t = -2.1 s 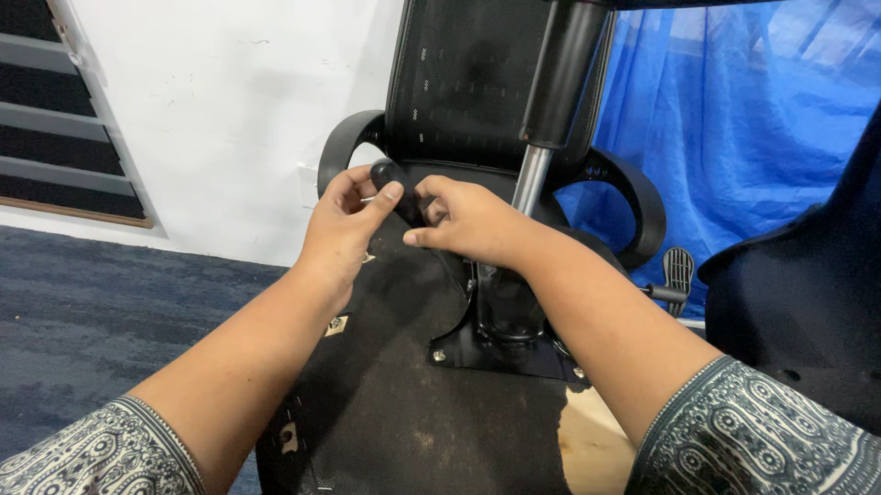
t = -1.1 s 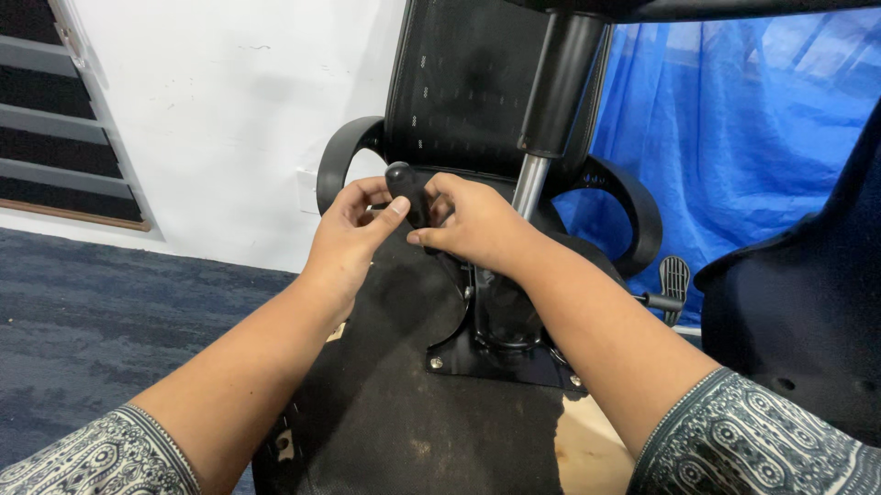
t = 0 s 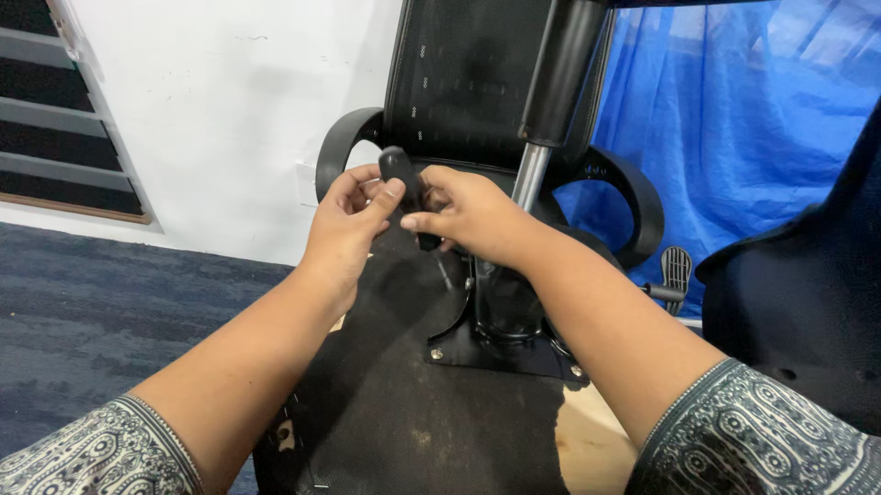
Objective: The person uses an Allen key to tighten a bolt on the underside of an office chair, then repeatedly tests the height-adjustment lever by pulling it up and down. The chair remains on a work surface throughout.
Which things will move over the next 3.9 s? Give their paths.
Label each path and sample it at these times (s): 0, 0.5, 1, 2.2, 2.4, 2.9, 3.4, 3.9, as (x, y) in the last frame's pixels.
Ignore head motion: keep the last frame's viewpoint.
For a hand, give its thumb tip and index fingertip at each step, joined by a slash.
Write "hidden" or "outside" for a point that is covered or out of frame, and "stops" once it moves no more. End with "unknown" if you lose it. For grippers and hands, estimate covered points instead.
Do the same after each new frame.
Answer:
left hand: (396, 186)/(388, 175) (398, 190)/(394, 165) (399, 187)/(393, 170) (396, 180)/(408, 173) (403, 187)/(410, 169) (390, 178)/(399, 172) stops

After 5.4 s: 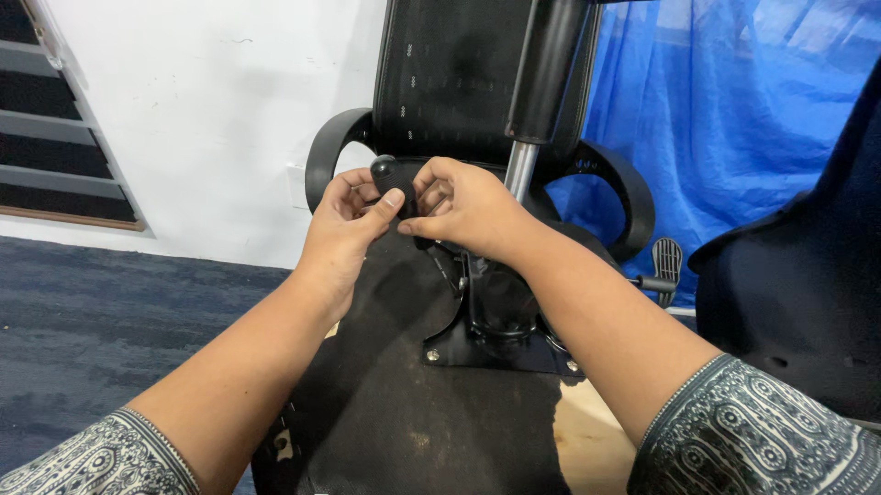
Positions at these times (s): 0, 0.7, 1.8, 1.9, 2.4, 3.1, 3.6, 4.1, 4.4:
left hand: (399, 189)/(389, 171) (397, 184)/(412, 169) (390, 184)/(378, 150) (367, 173)/(375, 143) (386, 183)/(395, 168) (404, 189)/(393, 176) (402, 185)/(406, 173) (386, 181)/(399, 170) (392, 182)/(399, 172)
right hand: (405, 234)/(421, 201) (410, 222)/(423, 194) (405, 238)/(419, 207) (404, 235)/(418, 212) (405, 229)/(411, 219) (415, 238)/(427, 210) (416, 235)/(419, 202) (415, 228)/(421, 191) (411, 234)/(422, 186)

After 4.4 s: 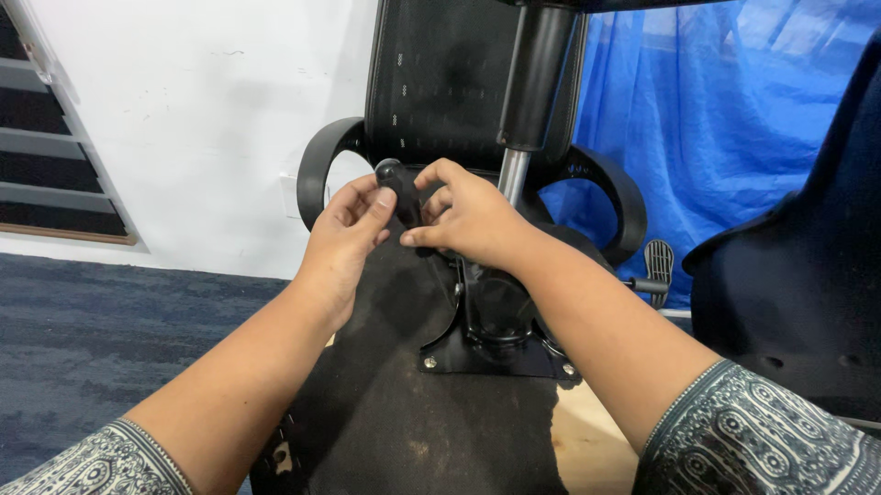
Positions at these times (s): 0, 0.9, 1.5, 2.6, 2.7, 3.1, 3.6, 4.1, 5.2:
right hand: (407, 242)/(417, 194) (407, 249)/(420, 225) (410, 244)/(421, 225) (407, 242)/(414, 214) (409, 244)/(418, 215) (410, 239)/(415, 212) (411, 239)/(420, 204) (406, 233)/(406, 216) (413, 237)/(411, 209)

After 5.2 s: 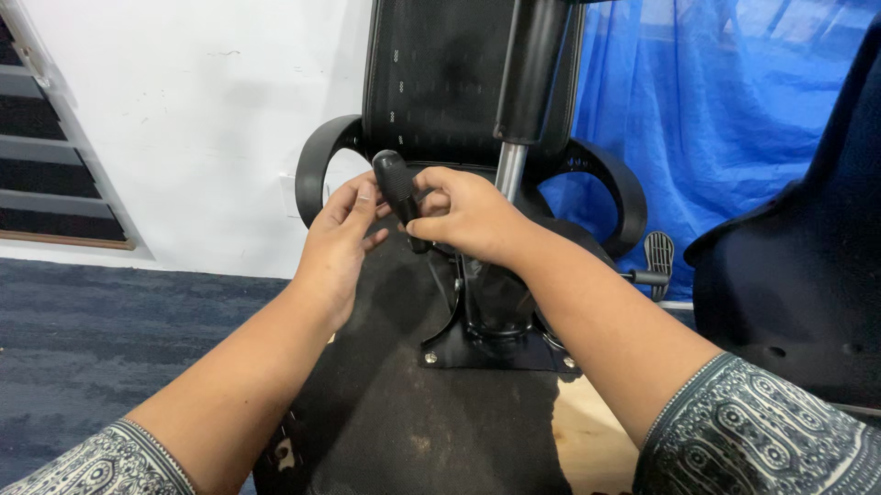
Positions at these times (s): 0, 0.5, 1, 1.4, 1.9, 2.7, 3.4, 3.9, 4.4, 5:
black-handled screwdriver: (406, 208) (403, 210) (398, 213) (406, 210) (406, 210) (404, 210) (393, 211) (418, 199) (426, 196) (429, 196)
left hand: (368, 187)/(388, 179) (373, 180)/(393, 176) (375, 183)/(392, 167) (381, 182)/(396, 175) (376, 186)/(387, 182) (382, 187)/(387, 180) (375, 189)/(407, 185) (416, 238)/(421, 201) (431, 245)/(417, 218) (428, 235)/(430, 231)
right hand: (411, 234)/(408, 205) (406, 234)/(411, 198) (403, 239)/(415, 207) (413, 235)/(419, 219) (405, 235)/(412, 197) (408, 234)/(420, 180) (404, 232)/(421, 187) (417, 215)/(429, 164) (411, 209)/(430, 176) (413, 205)/(427, 171)

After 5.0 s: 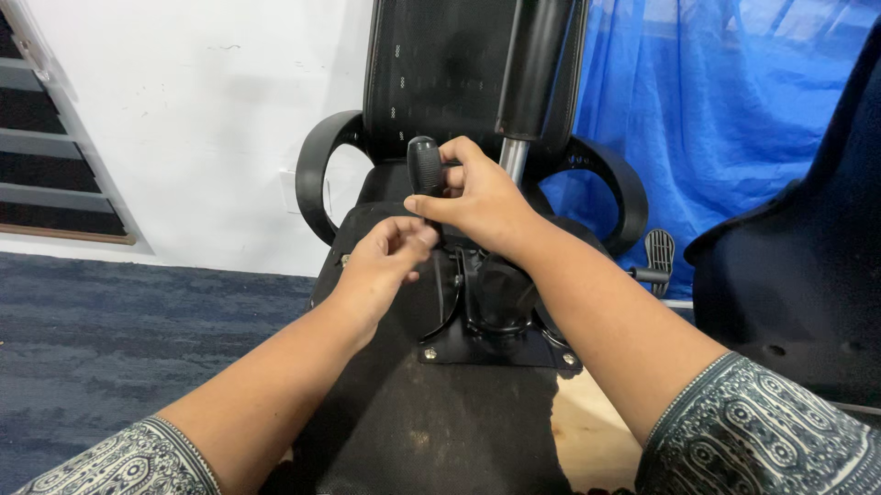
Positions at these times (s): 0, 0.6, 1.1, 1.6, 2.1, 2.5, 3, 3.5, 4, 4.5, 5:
left hand: (428, 233)/(430, 229) (418, 224)/(441, 228) (421, 230)/(435, 226) (424, 230)/(435, 238) (429, 235)/(431, 237) (436, 240)/(436, 237) (442, 241)/(442, 242) (433, 233)/(445, 236) (426, 236)/(446, 242) (433, 238)/(451, 244) (445, 237)/(450, 250)
right hand: (414, 203)/(428, 169) (408, 203)/(418, 173) (415, 195)/(413, 181) (407, 211)/(415, 191) (412, 209)/(420, 187) (414, 208)/(421, 186) (413, 204)/(422, 193) (410, 187)/(435, 178) (425, 196)/(423, 174) (415, 193)/(425, 177) (410, 197)/(424, 188)

